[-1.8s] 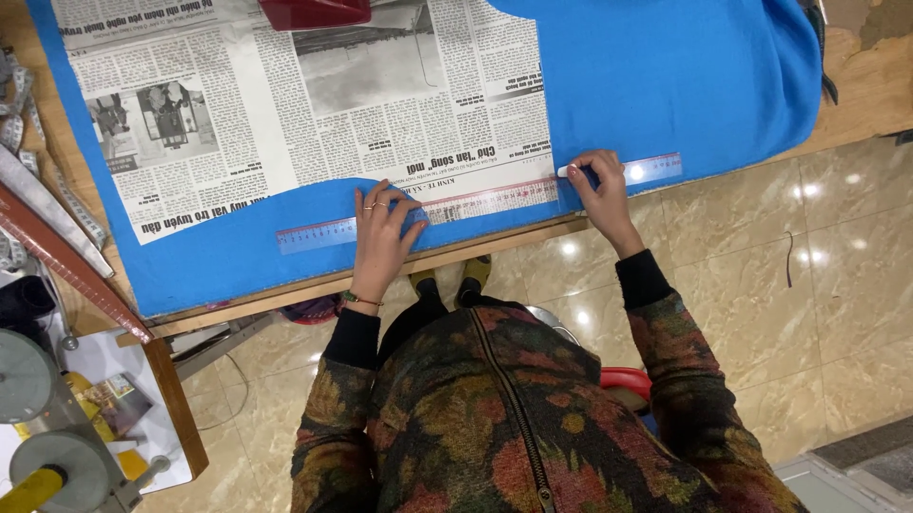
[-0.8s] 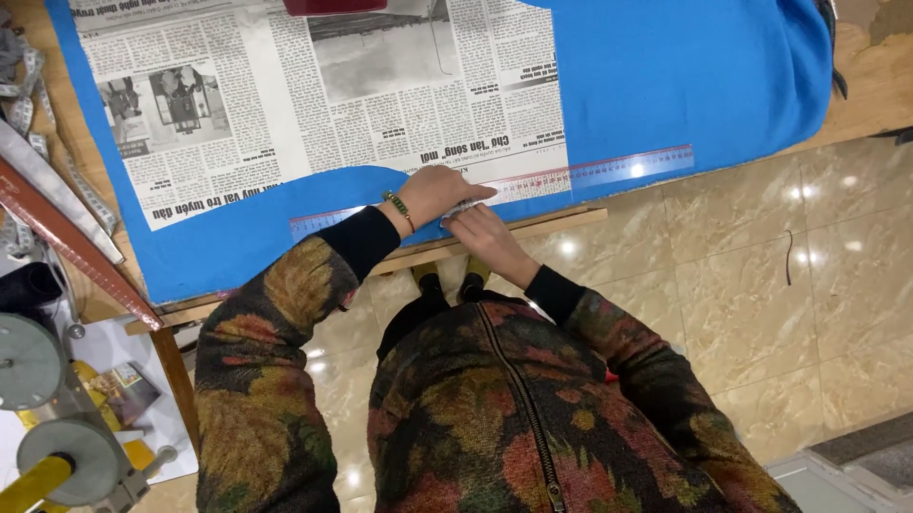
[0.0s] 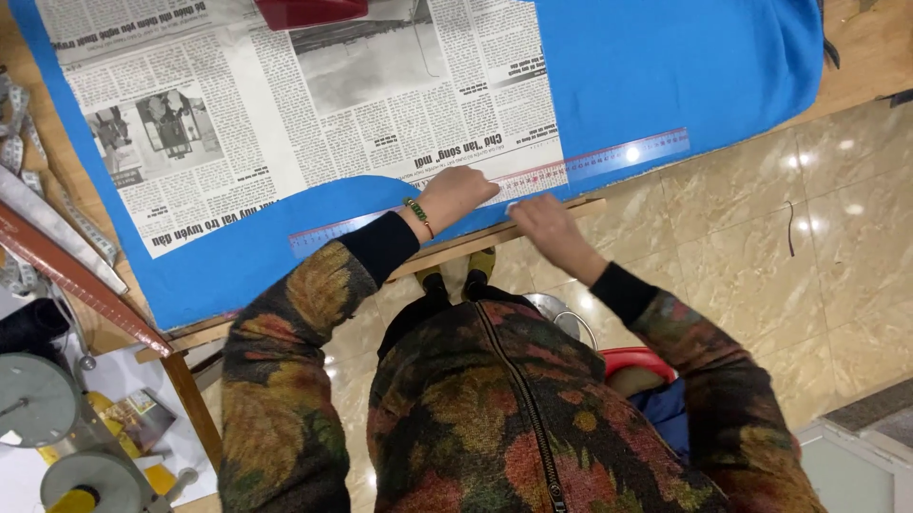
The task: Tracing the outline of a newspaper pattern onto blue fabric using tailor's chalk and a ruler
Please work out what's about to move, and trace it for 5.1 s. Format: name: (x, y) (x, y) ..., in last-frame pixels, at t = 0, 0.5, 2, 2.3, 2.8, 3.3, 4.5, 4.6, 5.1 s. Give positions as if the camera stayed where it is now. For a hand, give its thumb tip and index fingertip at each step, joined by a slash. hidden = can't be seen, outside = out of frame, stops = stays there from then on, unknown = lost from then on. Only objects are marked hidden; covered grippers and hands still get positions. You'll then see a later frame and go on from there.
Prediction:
clear ruler with red markings: (492, 190) (488, 192) (486, 196) (487, 198) (493, 214) (487, 196) (427, 127) stops
white tailor's chalk: (509, 209) hidden (601, 184) (599, 180) (595, 203) (566, 217) (424, 178) (409, 179) (399, 175)
left hand: (476, 192)/(485, 194) (504, 190)/(530, 188) (459, 215)/(454, 198) (454, 223)/(437, 202) (479, 231)/(471, 223) (454, 189)/(444, 167) (389, 214)/(385, 175) (393, 217)/(390, 180) (397, 218)/(389, 179)
right hand: (509, 215)/(512, 217) (512, 210)/(510, 210) (600, 183)/(605, 183) (597, 180)/(603, 180) (594, 208)/(601, 203) (564, 222)/(569, 217) (424, 186)/(426, 181) (412, 185)/(413, 181) (402, 181)/(405, 180)

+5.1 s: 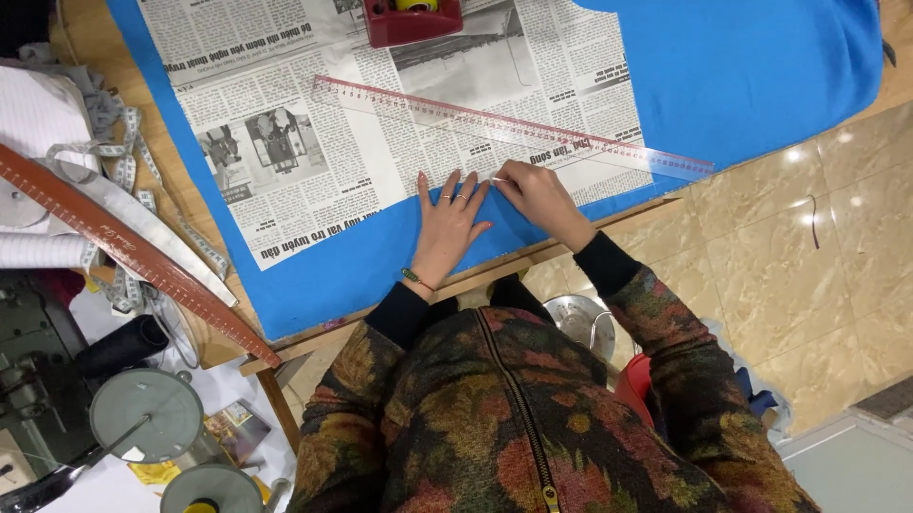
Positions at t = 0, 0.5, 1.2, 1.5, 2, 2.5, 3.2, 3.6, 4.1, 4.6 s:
white tailor's chalk: (496, 178) (494, 180) (493, 182) (498, 184) (513, 188) (529, 201) (522, 199) (538, 203) (532, 200) (536, 212)
left hand: (494, 220)/(488, 182) (495, 218)/(487, 182) (494, 219)/(487, 182) (488, 213)/(486, 182) (501, 221)/(499, 186) (503, 219)/(501, 185) (515, 235)/(514, 192) (518, 231)/(515, 190) (519, 234)/(522, 195) (519, 238)/(523, 198)
right hand: (499, 184)/(502, 183) (493, 179)/(499, 181) (493, 184)/(489, 182) (505, 188)/(501, 189) (515, 192)/(512, 186) (531, 203)/(530, 201) (522, 202)/(521, 202) (537, 210)/(538, 204) (535, 204)/(536, 198) (537, 219)/(540, 215)

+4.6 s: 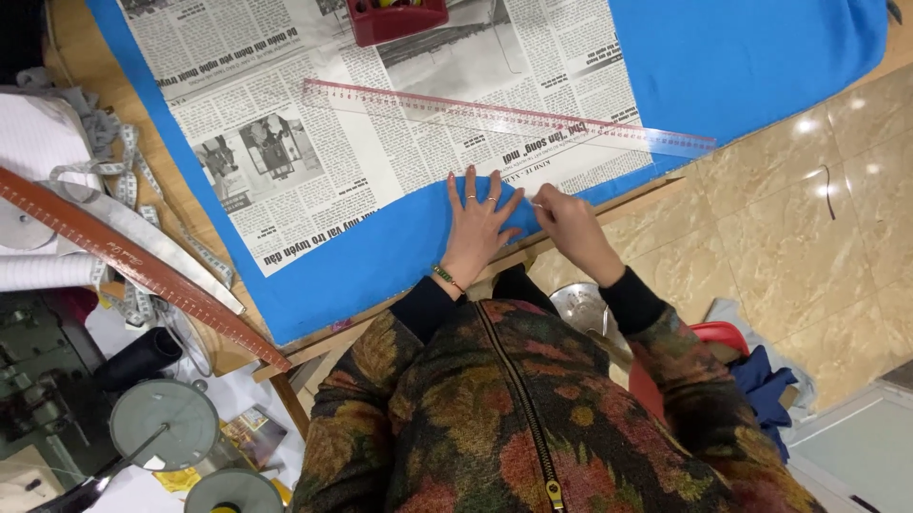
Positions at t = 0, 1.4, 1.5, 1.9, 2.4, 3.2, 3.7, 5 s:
white tailor's chalk: (536, 204) (518, 198) (494, 189) (438, 183) (438, 180) (456, 174) (481, 168) (395, 202)
left hand: (521, 231)/(522, 190) (512, 229)/(500, 187) (490, 221)/(465, 183) (459, 216)/(433, 187) (456, 216)/(435, 186) (479, 212)/(448, 178) (481, 205)/(450, 179) (424, 230)/(391, 207)
right hand: (538, 210)/(540, 207) (516, 203)/(514, 195) (494, 188)/(495, 187) (437, 184)/(432, 184) (441, 185)/(444, 187) (459, 175)/(461, 176) (482, 169)/(484, 171) (395, 200)/(400, 202)

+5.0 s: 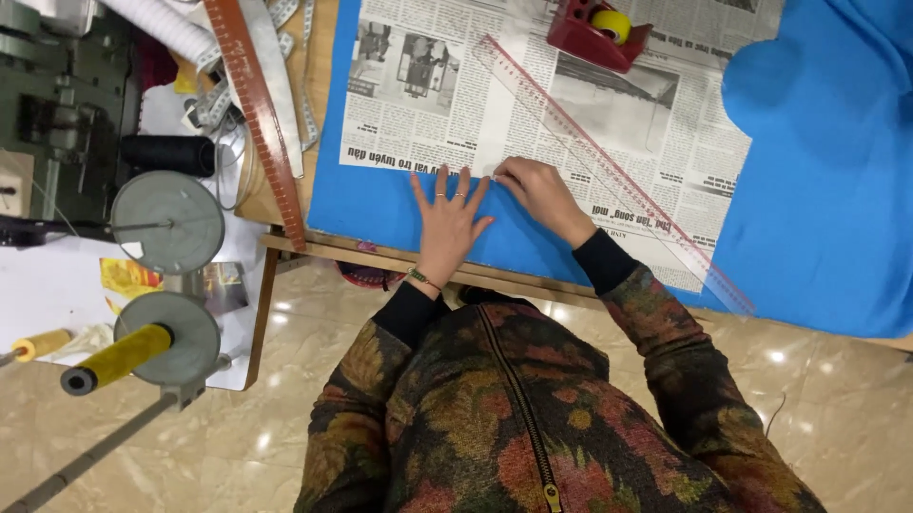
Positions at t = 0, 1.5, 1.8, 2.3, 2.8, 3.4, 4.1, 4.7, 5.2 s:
white tailor's chalk: (495, 177) hidden hidden (424, 167) (436, 168) (379, 166) (365, 161) (348, 154) (336, 153)
left hand: (496, 216)/(485, 179) (469, 208)/(456, 180) (466, 205)/(455, 179) (434, 201)/(418, 174) (430, 200)/(419, 174) (394, 197)/(378, 172) (358, 152)/(354, 146) (360, 158)/(349, 146) (353, 154)/(347, 141)
right hand: (497, 175)/(498, 180) (468, 180)/(466, 180) (456, 172)/(463, 176) (420, 171)/(430, 175) (439, 167)/(442, 172) (382, 169)/(383, 169) (367, 162)/(367, 162) (362, 164)/(362, 170) (339, 160)/(342, 162)

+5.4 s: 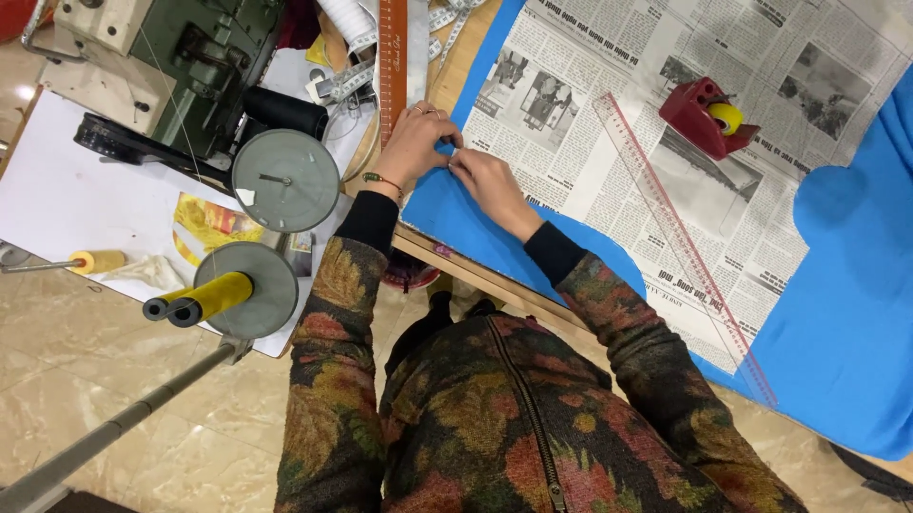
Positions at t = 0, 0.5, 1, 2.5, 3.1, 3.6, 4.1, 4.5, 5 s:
white tailor's chalk: (452, 161) (480, 160) (509, 159) (446, 140) (540, 104) (479, 91) (472, 109) (467, 123) (460, 140)
left hand: (450, 161)/(452, 150) (448, 162)/(453, 151) (451, 164)/(459, 146) (531, 222)/(493, 177) (533, 179)/(491, 149) (538, 154)/(504, 118) (538, 158)/(504, 121) (539, 161)/(504, 121) (526, 185)/(488, 146)
right hand: (452, 167)/(452, 170) (449, 167)/(451, 176) (504, 171)/(502, 150) (458, 146)/(464, 143) (536, 111)/(529, 95) (482, 93)/(480, 94) (477, 99)/(477, 105) (483, 79)/(491, 87) (461, 137)/(472, 136)

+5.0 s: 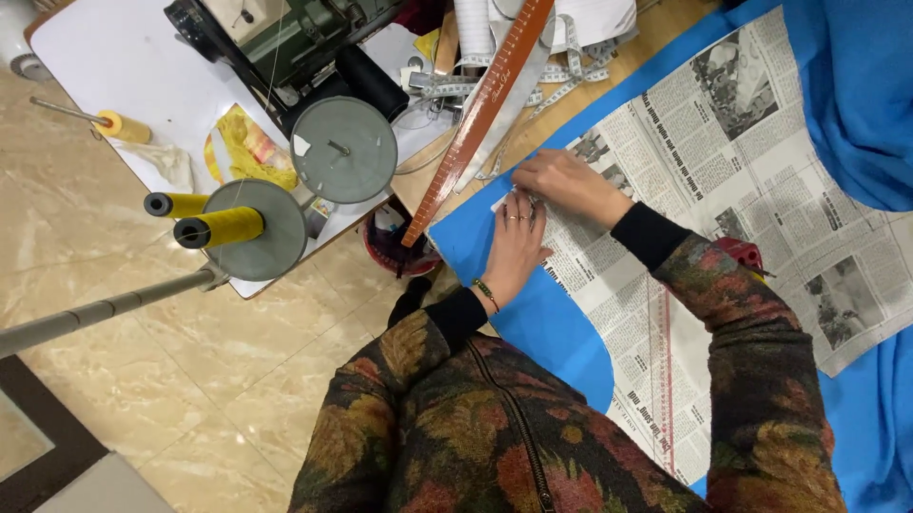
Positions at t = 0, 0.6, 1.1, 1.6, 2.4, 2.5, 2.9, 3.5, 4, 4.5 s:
white tailor's chalk: (515, 187) (552, 161) (592, 189) (587, 142) hidden hidden hidden hidden hidden hidden
left hand: (551, 252)/(536, 203) (552, 250)/(537, 201) (580, 244)/(582, 195) (592, 216)/(586, 169) (593, 220)/(584, 172) (591, 220)/(585, 172) (617, 197)/(611, 154) (617, 194)/(612, 153) (641, 177)/(630, 137) (634, 178)/(621, 151)
right hand: (517, 184)/(527, 189) (549, 162)/(550, 159) (602, 186)/(596, 178) (586, 142)/(585, 140) (580, 128)/(586, 139) (590, 119)/(598, 131) (601, 114)/(604, 123) (603, 104)/(612, 118) (641, 101)/(640, 107) (632, 99)/(633, 114)

